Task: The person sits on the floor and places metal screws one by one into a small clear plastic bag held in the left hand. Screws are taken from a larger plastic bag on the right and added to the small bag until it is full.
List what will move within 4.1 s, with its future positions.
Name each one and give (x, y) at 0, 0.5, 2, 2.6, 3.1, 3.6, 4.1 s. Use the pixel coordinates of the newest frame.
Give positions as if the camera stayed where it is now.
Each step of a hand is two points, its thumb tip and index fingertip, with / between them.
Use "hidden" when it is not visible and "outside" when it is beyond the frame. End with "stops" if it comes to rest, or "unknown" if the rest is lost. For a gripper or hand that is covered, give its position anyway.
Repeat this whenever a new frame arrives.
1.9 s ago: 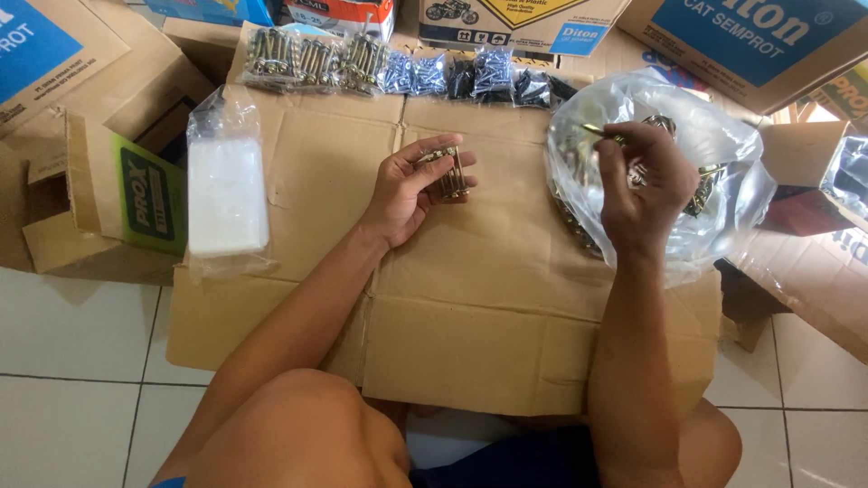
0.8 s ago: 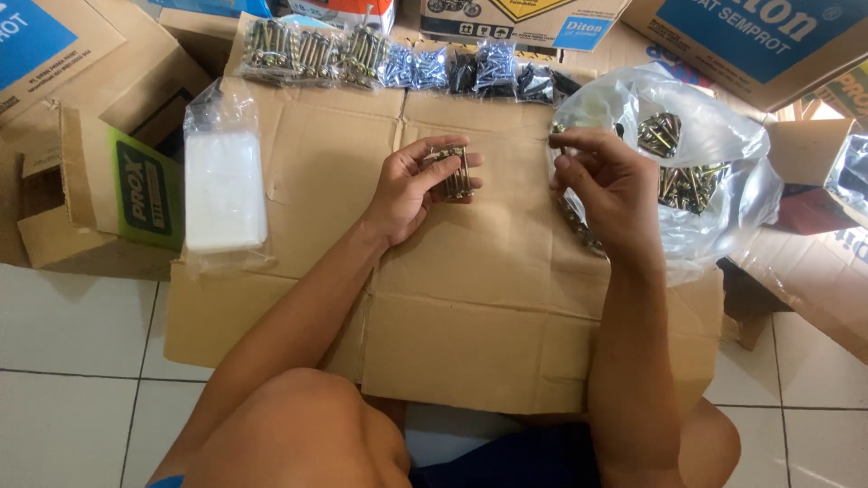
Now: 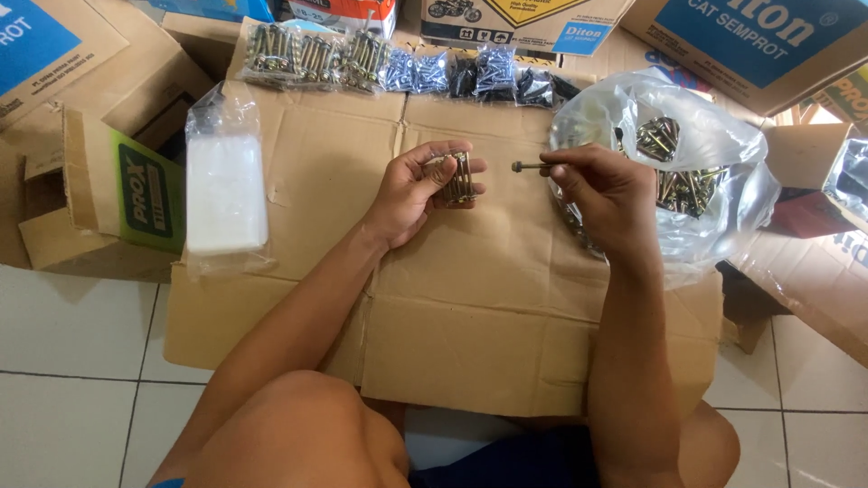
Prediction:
small clear bag of screws: (456, 179) (458, 181) (463, 180) (455, 181) (455, 180) (446, 164) (451, 168)
brass-colored screw: (532, 165) (493, 164) hidden hidden hidden hidden hidden
left hand: (454, 159)/(467, 145) (468, 178)/(471, 147) (456, 170)/(473, 152) (466, 179)/(473, 157) (471, 178)/(474, 154) (440, 154)/(457, 132) (444, 160)/(462, 138)
right hand: (549, 167)/(544, 155) (536, 184)/(510, 171) (523, 175)/(511, 178) (515, 185)/(505, 185) (514, 184)/(509, 181) (610, 170)/(620, 192) (602, 176)/(605, 180)

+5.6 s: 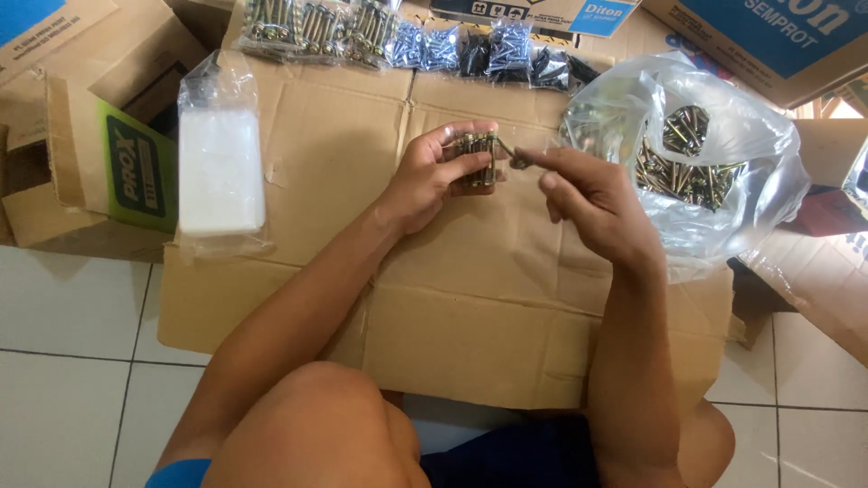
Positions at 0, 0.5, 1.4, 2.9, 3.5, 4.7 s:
small clear bag of screws: (475, 159) (509, 143) (506, 150) (509, 150) (503, 155) (378, 53)
brass-colored screw: (510, 153) (554, 131) hidden hidden hidden hidden
left hand: (491, 157)/(491, 123) (531, 135)/(526, 117) (521, 147)/(520, 117) (533, 157)/(535, 130) (509, 149)/(520, 121) (367, 35)/(365, 6)
right hand: (544, 172)/(522, 152) (562, 155)/(567, 141) (561, 148)/(543, 151) (567, 140)/(588, 119) (569, 139)/(605, 99) (684, 156)/(698, 165)

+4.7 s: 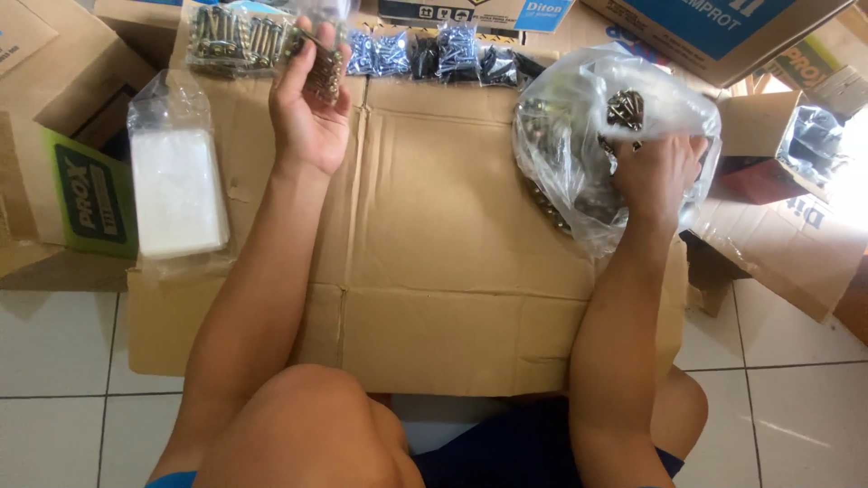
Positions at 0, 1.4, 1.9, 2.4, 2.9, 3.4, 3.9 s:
small clear bag of screws: (323, 65) (436, 144) (436, 143) (435, 143) (435, 146) (439, 150) (447, 152)
brass-colored screw: hidden (570, 134) (539, 126) (550, 123) (522, 136) (488, 138) (467, 153)
left hand: (309, 49)/(304, 21) (448, 142)/(453, 115) (444, 134)/(452, 110) (437, 124)/(445, 101) (442, 130)/(448, 105) (453, 141)/(457, 123) (455, 142)/(459, 134)
right hand: (626, 141)/(639, 149) (594, 120)/(585, 121) (561, 123)/(554, 115) (573, 119)/(568, 112) (541, 131)/(540, 123) (499, 141)/(510, 131) (516, 139)/(475, 145)

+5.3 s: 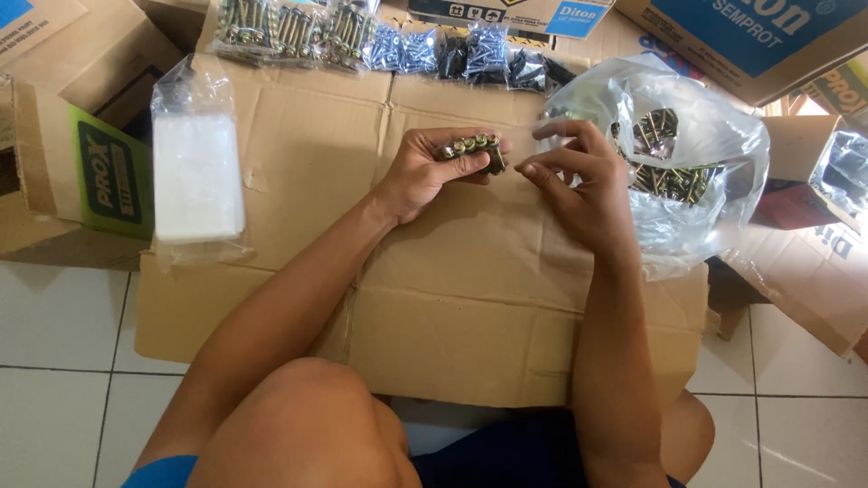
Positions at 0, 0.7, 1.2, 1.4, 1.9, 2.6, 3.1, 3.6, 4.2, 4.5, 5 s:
small clear bag of screws: (476, 152) (426, 105) (429, 106) (437, 110) (444, 118) (465, 142) (483, 160) (487, 151) (484, 147) (442, 139) (439, 196)
brass-colored screw: hidden hidden hidden hidden hidden (562, 136) (531, 147) hidden hidden hidden hidden
left hand: (492, 155)/(496, 131) (434, 96)/(439, 82) (427, 91)/(435, 83) (436, 98)/(443, 83) (449, 109)/(451, 85) (472, 135)/(476, 106) (499, 160)/(502, 130) (489, 150)/(496, 123) (468, 112)/(493, 122) (416, 108)/(452, 108) (420, 189)/(445, 168)
right hand: (523, 161)/(523, 167) (688, 146)/(644, 168) (620, 160)/(635, 152) (633, 179)/(628, 152) (638, 140)/(623, 133) (582, 135)/(586, 119) (548, 155)/(559, 139) (540, 155)/(547, 154) (607, 161)/(590, 143) (660, 187)/(629, 179) (623, 167)/(629, 192)

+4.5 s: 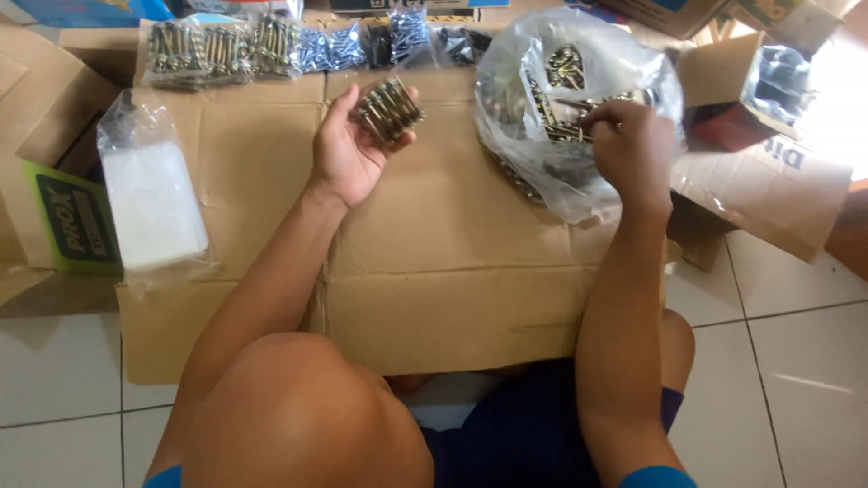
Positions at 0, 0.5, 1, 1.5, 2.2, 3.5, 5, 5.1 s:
small clear bag of screws: (388, 113) (392, 167) (417, 204) (419, 213) (419, 214) (424, 223) (418, 217) (417, 218)
brass-colored screw: hidden hidden (537, 172) (488, 212) (437, 227) (424, 238) (426, 231) (426, 230)
left hand: (355, 86)/(393, 82) (371, 162)/(395, 140) (406, 201)/(420, 169) (412, 208)/(426, 179) (410, 205)/(427, 179) (420, 217)/(434, 185) (435, 246)/(429, 187) (436, 248)/(432, 196)
right hand: (607, 128)/(579, 126) (574, 117)/(582, 139) (549, 178)/(543, 168) (507, 206)/(506, 197) (452, 233)/(458, 215) (439, 242)/(434, 232) (447, 227)/(442, 231) (445, 228)/(445, 231)

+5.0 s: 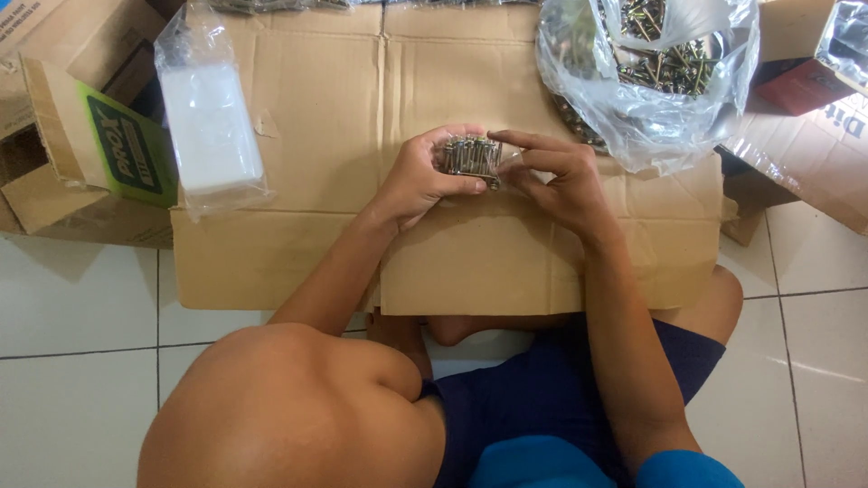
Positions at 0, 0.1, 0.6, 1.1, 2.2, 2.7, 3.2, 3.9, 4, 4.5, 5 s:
small clear bag of screws: (471, 160) (470, 161) (468, 158) (470, 158) (478, 167) (470, 162) (470, 159) (443, 134) (445, 138) (447, 138) (453, 144)
brass-colored screw: hidden hidden hidden hidden hidden hidden hidden hidden hidden (665, 55) (578, 139)
left hand: (487, 191)/(480, 132) (487, 193)/(483, 141) (481, 157)/(483, 135) (475, 168)/(483, 128) (466, 150)/(487, 135) (472, 165)/(479, 128) (463, 142)/(483, 131) (420, 116)/(453, 105) (421, 118)/(453, 109) (428, 125)/(454, 110) (446, 140)/(460, 113)
right hand: (502, 169)/(497, 173) (500, 171)/(499, 173) (564, 135)/(507, 142) (511, 168)/(495, 163) (482, 194)/(470, 171) (476, 191)/(475, 168) (498, 171)/(489, 166) (663, 74)/(658, 65) (646, 63)/(652, 65) (673, 59)/(681, 55) (591, 129)/(608, 112)

